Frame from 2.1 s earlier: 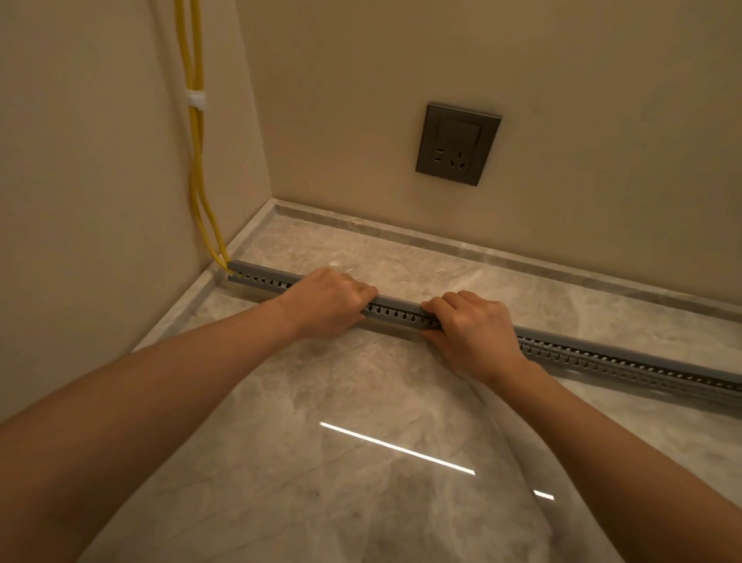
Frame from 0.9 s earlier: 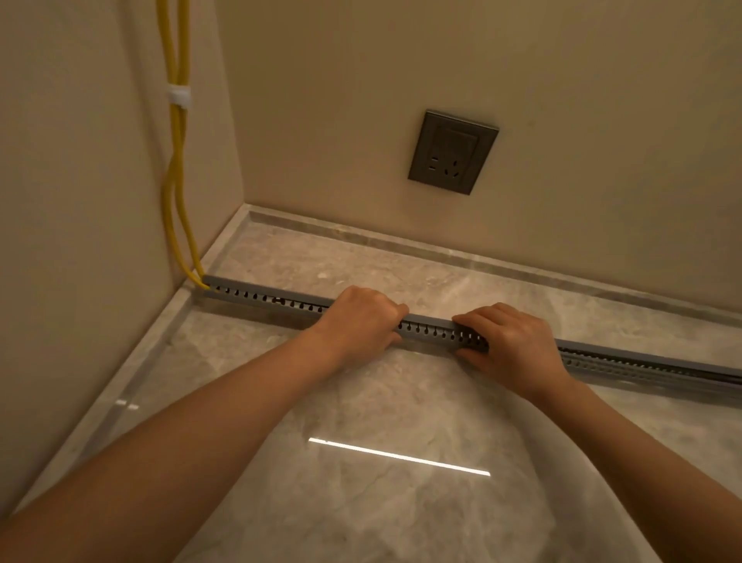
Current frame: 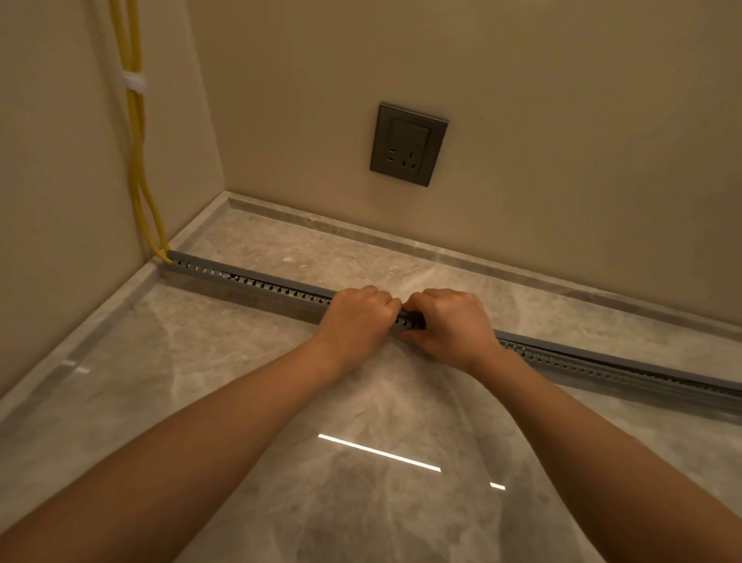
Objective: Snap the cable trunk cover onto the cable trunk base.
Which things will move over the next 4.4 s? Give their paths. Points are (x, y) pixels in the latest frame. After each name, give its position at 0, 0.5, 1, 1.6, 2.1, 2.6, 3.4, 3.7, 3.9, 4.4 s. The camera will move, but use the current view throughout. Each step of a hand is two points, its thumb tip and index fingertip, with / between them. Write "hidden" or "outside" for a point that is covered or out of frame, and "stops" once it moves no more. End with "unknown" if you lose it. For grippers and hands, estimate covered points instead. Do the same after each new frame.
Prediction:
gray cable trunk cover: (493, 332) (496, 337) (495, 331) (508, 337) (494, 339) (479, 333) (499, 334) (509, 334) stops
gray slotted cable trunk base: (490, 345) (494, 349) (492, 344) (506, 350) (492, 350) (476, 345) (497, 345) (507, 347) stops
left hand: (378, 329)/(380, 323) (375, 331)/(378, 323) (396, 320)/(392, 304) (425, 324)/(420, 313) (452, 326)/(447, 318) (447, 330)/(444, 320) (486, 331)/(480, 328) (465, 372)/(473, 358) (474, 360)/(483, 343) (510, 340)/(495, 315)
right hand: (396, 326)/(407, 308) (401, 328)/(402, 309) (455, 339)/(453, 317) (452, 338)/(454, 319) (455, 341)/(460, 324) (509, 357)/(511, 333) (515, 336)/(508, 330) (519, 337)/(511, 334) (527, 371)/(522, 355) (575, 363)/(568, 337)

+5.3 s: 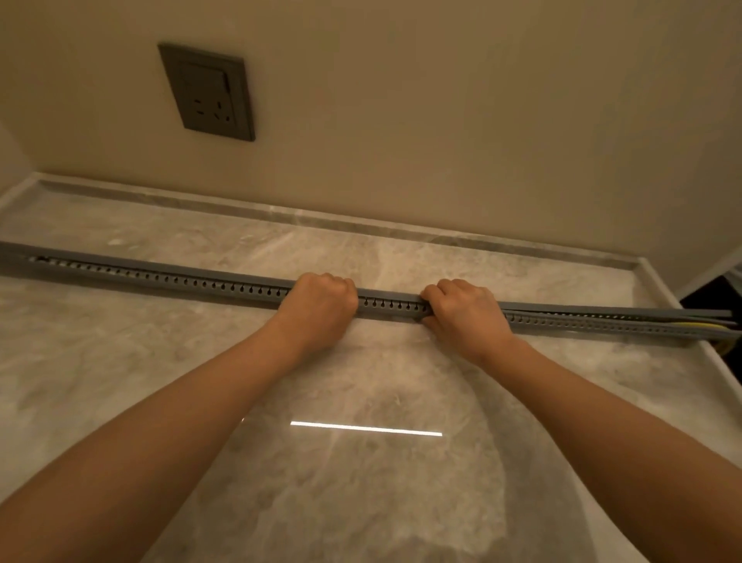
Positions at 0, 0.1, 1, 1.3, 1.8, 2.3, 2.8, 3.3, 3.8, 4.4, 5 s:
gray cable trunk cover: (330, 289) (334, 290) (367, 291) (375, 291) (373, 290) (372, 293) (372, 292) (381, 293) (381, 296) (379, 289) (385, 290)
gray slotted cable trunk base: (329, 302) (333, 302) (366, 304) (374, 304) (372, 303) (371, 306) (371, 305) (380, 306) (380, 309) (377, 302) (384, 304)
left hand: (350, 295)/(342, 292) (350, 295)/(348, 293) (414, 292)/(406, 284) (418, 302)/(404, 288) (420, 300)/(405, 287) (418, 302)/(407, 292) (428, 305)/(408, 299) (498, 315)/(475, 314) (503, 314)/(492, 314) (490, 319)/(492, 304) (511, 311)/(501, 291)
right hand: (419, 310)/(422, 293) (418, 310)/(421, 292) (443, 311)/(428, 289) (480, 310)/(466, 291) (484, 307)/(474, 298) (490, 308)/(474, 298) (494, 305)/(477, 296) (503, 317)/(502, 307) (523, 314)/(523, 307) (520, 328)/(526, 306) (549, 323)/(555, 308)

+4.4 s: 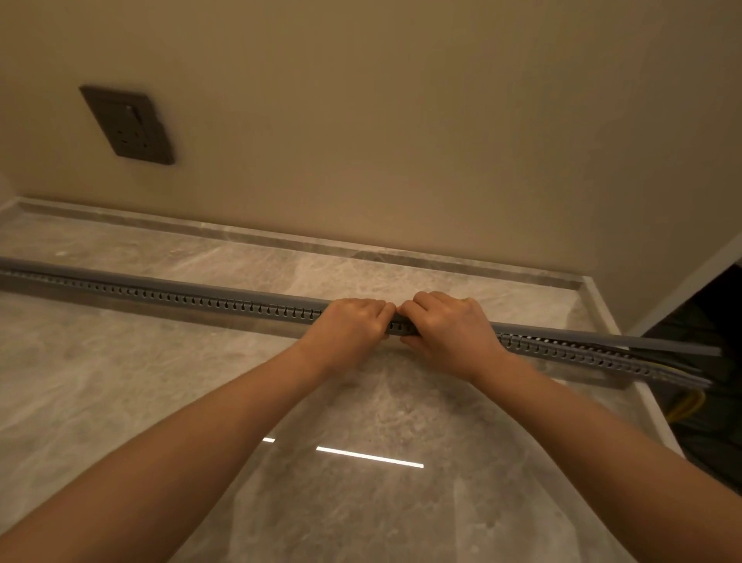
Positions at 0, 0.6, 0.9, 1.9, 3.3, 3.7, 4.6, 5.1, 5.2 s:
gray cable trunk cover: (253, 297) (258, 299) (264, 300) (257, 286) (310, 293) (310, 301) (324, 299) stops
gray slotted cable trunk base: (250, 310) (255, 312) (261, 313) (255, 297) (307, 305) (308, 314) (322, 313) (318, 315) (319, 308)
left hand: (378, 333)/(381, 317) (398, 325)/(395, 305) (395, 322)/(392, 310) (418, 318)/(423, 308) (456, 348)/(466, 340) (456, 356)/(466, 343) (542, 355)/(532, 352) (541, 347)/(534, 332) (537, 350)/(536, 330)
right hand: (409, 343)/(413, 320) (441, 340)/(448, 324) (439, 336)/(445, 321) (491, 345)/(488, 328) (508, 353)/(504, 339) (546, 365)/(545, 353) (567, 368)/(567, 346) (565, 352)/(563, 339) (565, 349)/(562, 336)

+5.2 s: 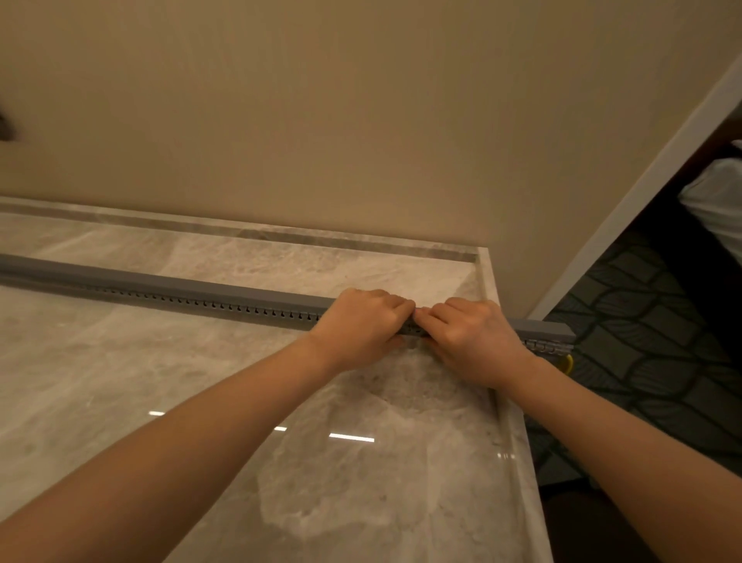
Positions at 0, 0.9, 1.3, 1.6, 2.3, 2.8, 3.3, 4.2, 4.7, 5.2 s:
gray cable trunk cover: (133, 281) (138, 270) (135, 272) (136, 281) (155, 259) (163, 285) (173, 276) (200, 299) (194, 309) (163, 285)
gray slotted cable trunk base: (131, 295) (136, 283) (133, 286) (134, 295) (152, 272) (161, 299) (170, 290) (196, 312) (188, 324) (160, 298)
left hand: (402, 329)/(405, 308) (382, 322)/(396, 298) (389, 314)/(408, 291) (412, 322)/(411, 304) (486, 271)/(461, 307) (477, 289)/(461, 301) (480, 299)/(468, 305) (479, 302)/(478, 314) (483, 304)/(480, 319) (483, 298)/(469, 324)
right hand: (430, 326)/(424, 313) (470, 334)/(463, 321) (478, 334)/(475, 319) (477, 334)/(474, 321) (492, 344)/(481, 340) (507, 289)/(506, 298) (499, 305)/(514, 330) (502, 309)/(510, 314) (510, 309)/(523, 339) (497, 298)/(503, 324)

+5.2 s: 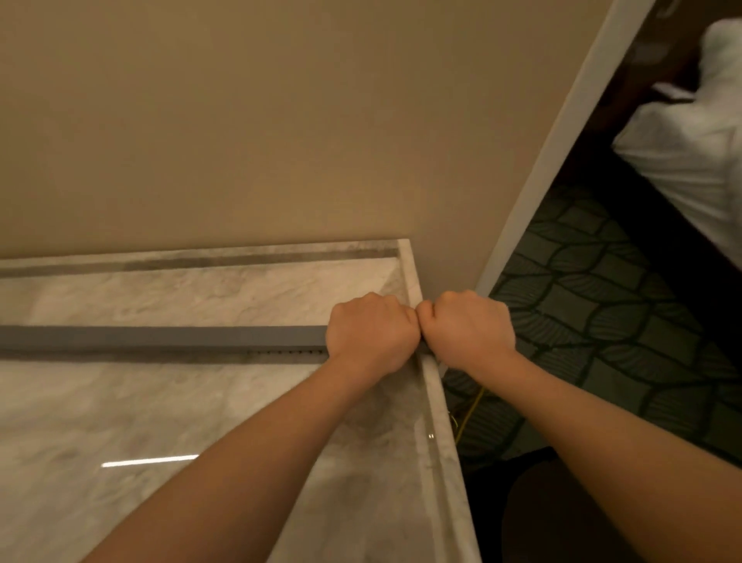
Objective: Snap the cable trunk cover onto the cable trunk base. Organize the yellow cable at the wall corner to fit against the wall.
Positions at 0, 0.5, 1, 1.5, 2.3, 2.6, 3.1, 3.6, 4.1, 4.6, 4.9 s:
gray cable trunk cover: (46, 338) (22, 332) (63, 316) (112, 292) (72, 284) (58, 274) (58, 274) (58, 274) (58, 274) (58, 274) (56, 291)
gray slotted cable trunk base: (46, 353) (25, 346) (65, 330) (114, 308) (74, 299) (63, 289) (63, 289) (63, 289) (63, 289) (63, 289) (61, 307)
left hand: (403, 298)/(391, 330) (376, 352)/(367, 313) (294, 317)/(274, 293) (306, 249)/(277, 242) (245, 252)/(230, 241) outside unknown
right hand: (418, 296)/(431, 321) (390, 315)/(402, 303) (348, 309)/(352, 281) (353, 243)/(342, 227) (342, 240)/(342, 236) (97, 203)/(49, 241) unknown

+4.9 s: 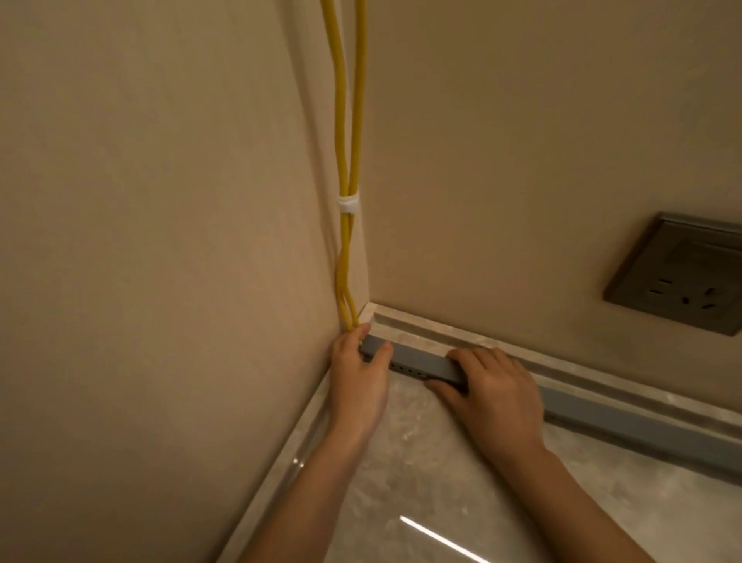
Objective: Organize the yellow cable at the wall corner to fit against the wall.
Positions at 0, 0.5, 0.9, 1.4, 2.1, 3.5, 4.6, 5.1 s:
gray cable trunk cover: (707, 441) (710, 408) (710, 404) (736, 409) outside (731, 398) outside outside
gray slotted cable trunk base: (701, 461) (704, 429) (703, 424) (729, 431) outside (723, 418) outside outside
yellow cable bundle: (349, 207) (353, 202) (362, 185) (363, 182) (374, 184) stops
left hand: (385, 338)/(371, 316) (394, 295)/(388, 280) (367, 286)/(383, 283) (386, 295)/(386, 285) (412, 327)/(395, 300) (414, 328)/(395, 296) (408, 330)/(399, 310) (411, 301)/(419, 333)
right hand: (432, 388)/(453, 366) (458, 333)/(479, 320) (466, 329)/(470, 312) (450, 325)/(456, 309) (436, 321)/(441, 305) (511, 325)/(507, 336) (514, 325)/(504, 345) (510, 326)/(504, 343)

